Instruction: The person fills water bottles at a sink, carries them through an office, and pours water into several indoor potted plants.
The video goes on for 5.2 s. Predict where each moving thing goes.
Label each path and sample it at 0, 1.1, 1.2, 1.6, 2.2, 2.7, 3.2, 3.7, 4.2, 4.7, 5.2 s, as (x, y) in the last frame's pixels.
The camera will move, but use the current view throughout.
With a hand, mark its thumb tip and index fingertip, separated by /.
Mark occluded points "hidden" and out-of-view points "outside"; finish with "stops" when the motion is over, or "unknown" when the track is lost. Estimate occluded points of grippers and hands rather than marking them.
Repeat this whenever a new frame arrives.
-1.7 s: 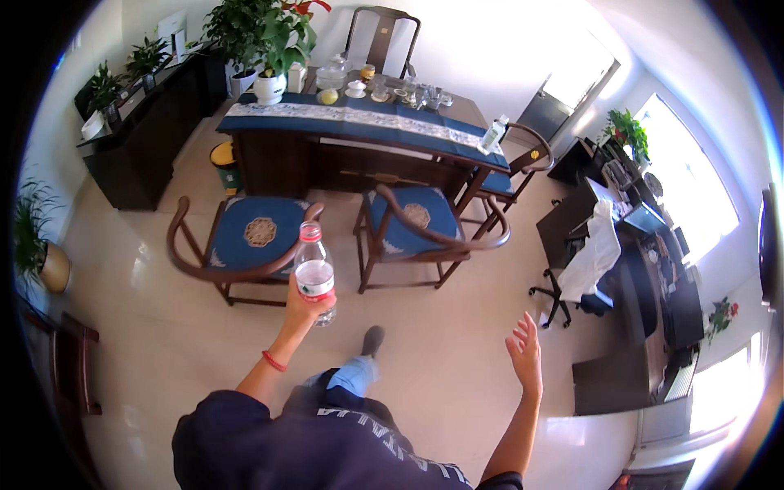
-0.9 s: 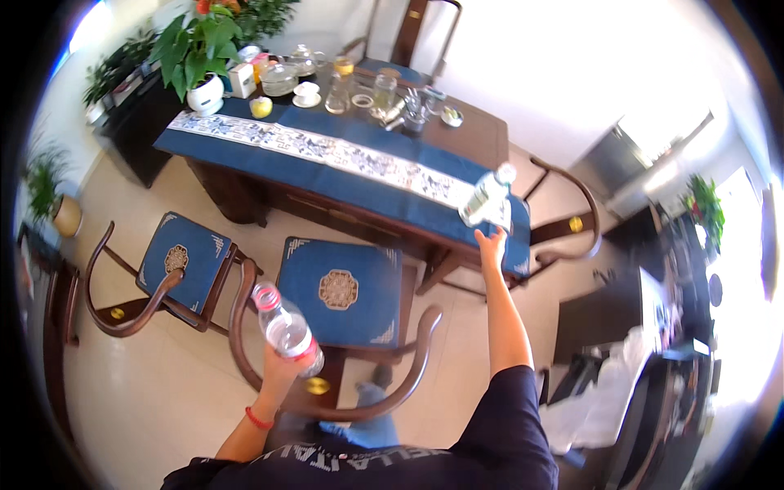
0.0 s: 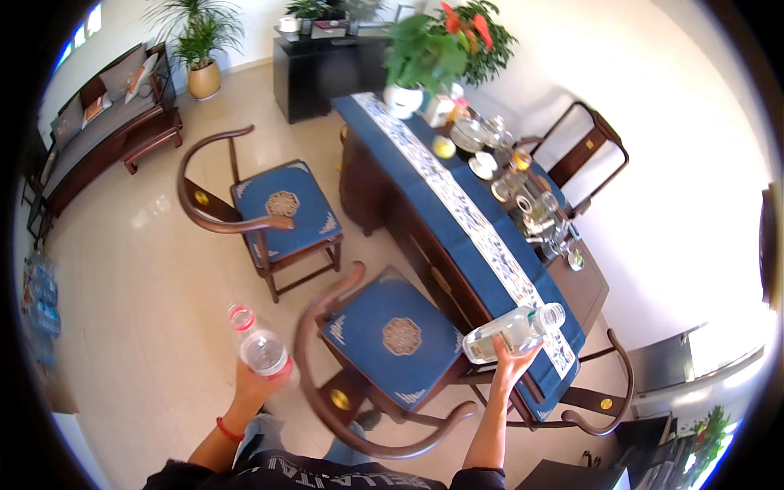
clear plastic bottle with red label: (262, 350) (92, 178) (100, 163) (190, 62) (279, 40) (361, 45) (401, 72) (421, 78) (431, 77) stops
clear square bottle with green label: (512, 334) (176, 75) (188, 67) (221, 54) (304, 38) (373, 46) (420, 83) (437, 98) (451, 107) stops
left hand: (291, 372)/(274, 344) (98, 178)/(93, 175) (107, 161)/(102, 159) (191, 69)/(194, 62) (277, 44)/(279, 40) (357, 47)/(360, 45) (400, 74)/(399, 71) (419, 81)/(417, 78) (426, 79)/(426, 78) stops
right hand: (498, 336)/(537, 323) (168, 92)/(198, 82) (179, 81)/(208, 74) (212, 62)/(236, 57) (297, 42)/(315, 45) (366, 48)/(381, 53) (415, 84)/(427, 90) (437, 97)/(446, 101) (454, 107)/(456, 108) (458, 104)/(460, 105) (452, 101)/(455, 103)

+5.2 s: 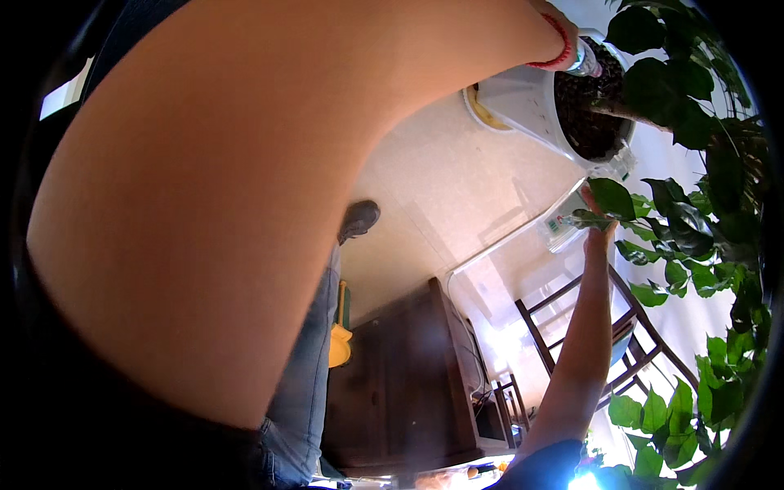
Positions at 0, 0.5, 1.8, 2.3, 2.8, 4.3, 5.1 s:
clear plastic bottle with red label: (578, 55) (551, 79) (541, 77) (505, 143) (499, 143) (497, 165) (493, 173)
clear square bottle with green label: (583, 205) (556, 208) (563, 175) (584, 155) (581, 153) (601, 198) (593, 213)
left hand: (558, 57)/(565, 37) (525, 81)/(532, 58) (525, 100)/(524, 52) (488, 164)/(486, 121) (484, 166)/(482, 124) (481, 183)/(485, 145) (477, 192)/(480, 153)
right hand: (591, 199)/(598, 192) (556, 198)/(582, 192) (563, 161)/(573, 155) (590, 138)/(597, 145) (586, 132)/(593, 139) (602, 182)/(611, 181) (600, 205)/(600, 207)

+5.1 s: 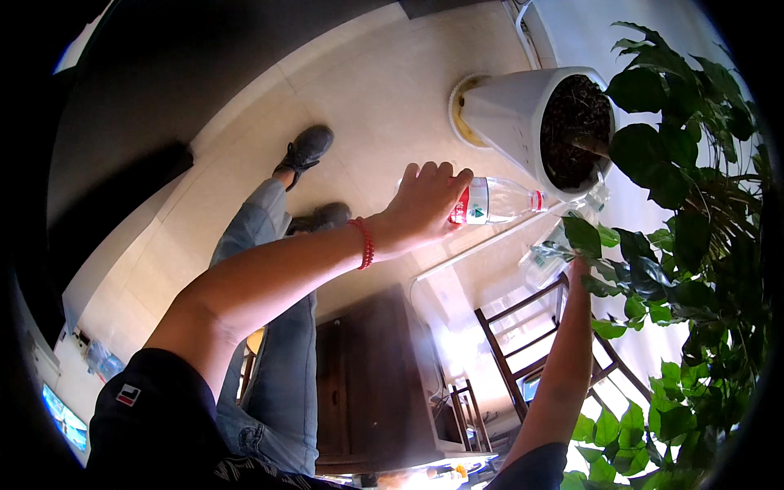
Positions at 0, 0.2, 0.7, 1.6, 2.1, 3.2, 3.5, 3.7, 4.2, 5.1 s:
clear plastic bottle with red label: (474, 201) (473, 207) (465, 208) (460, 197) (458, 191) (442, 201) (439, 208) (436, 209) (429, 204) (428, 202)
clear square bottle with green label: (560, 239) (552, 246) (532, 240) (566, 188) (568, 186) (548, 252) (564, 251) (567, 247) (567, 245) (603, 219)
right hand: (567, 233)/(568, 233) (556, 240)/(559, 236) (532, 233)/(547, 224) (577, 171)/(574, 169) (582, 167)/(580, 166) (553, 248)/(559, 241) (574, 238)/(573, 232) (578, 234)/(576, 228) (583, 224)/(580, 217) (606, 221)/(613, 210)

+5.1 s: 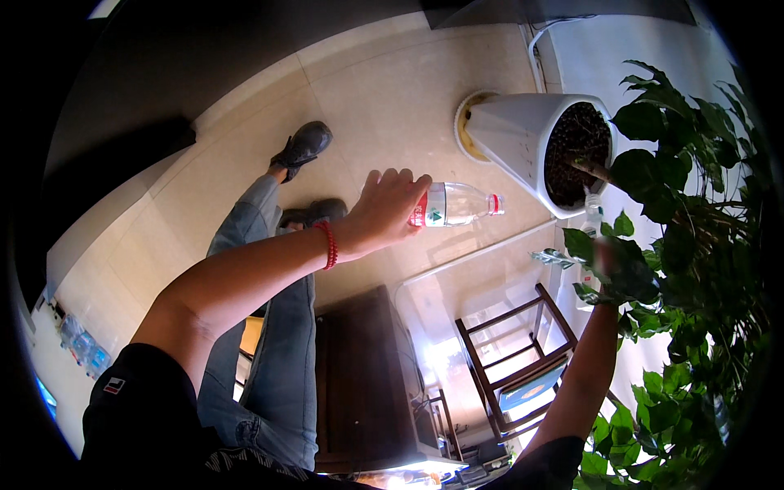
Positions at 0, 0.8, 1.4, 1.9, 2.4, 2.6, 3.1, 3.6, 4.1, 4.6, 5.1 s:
clear plastic bottle with red label: (434, 205) (376, 239) (233, 326) (177, 423) (156, 464) (150, 456) (181, 472) (222, 485) outside outside outside
clear square bottle with green label: (592, 239) (472, 254) (209, 413) (159, 453) (132, 458) (129, 451) (175, 474) (217, 484) outside outside outside
left hand: (414, 222)/(424, 184) (361, 263)/(361, 221) (220, 331)/(231, 317) (163, 416)/(182, 427) (148, 459)/(159, 466) (144, 453)/(155, 459) (174, 470)/(187, 473) (221, 488)/(229, 487) outside outside outside
right hand: (595, 241)/(602, 230) (459, 261)/(489, 257) (190, 415)/(227, 414) (145, 449)/(167, 455) (131, 461)/(132, 456) (129, 456)/(128, 449) (171, 474)/(177, 473) (213, 484)/(220, 484) outside outside outside

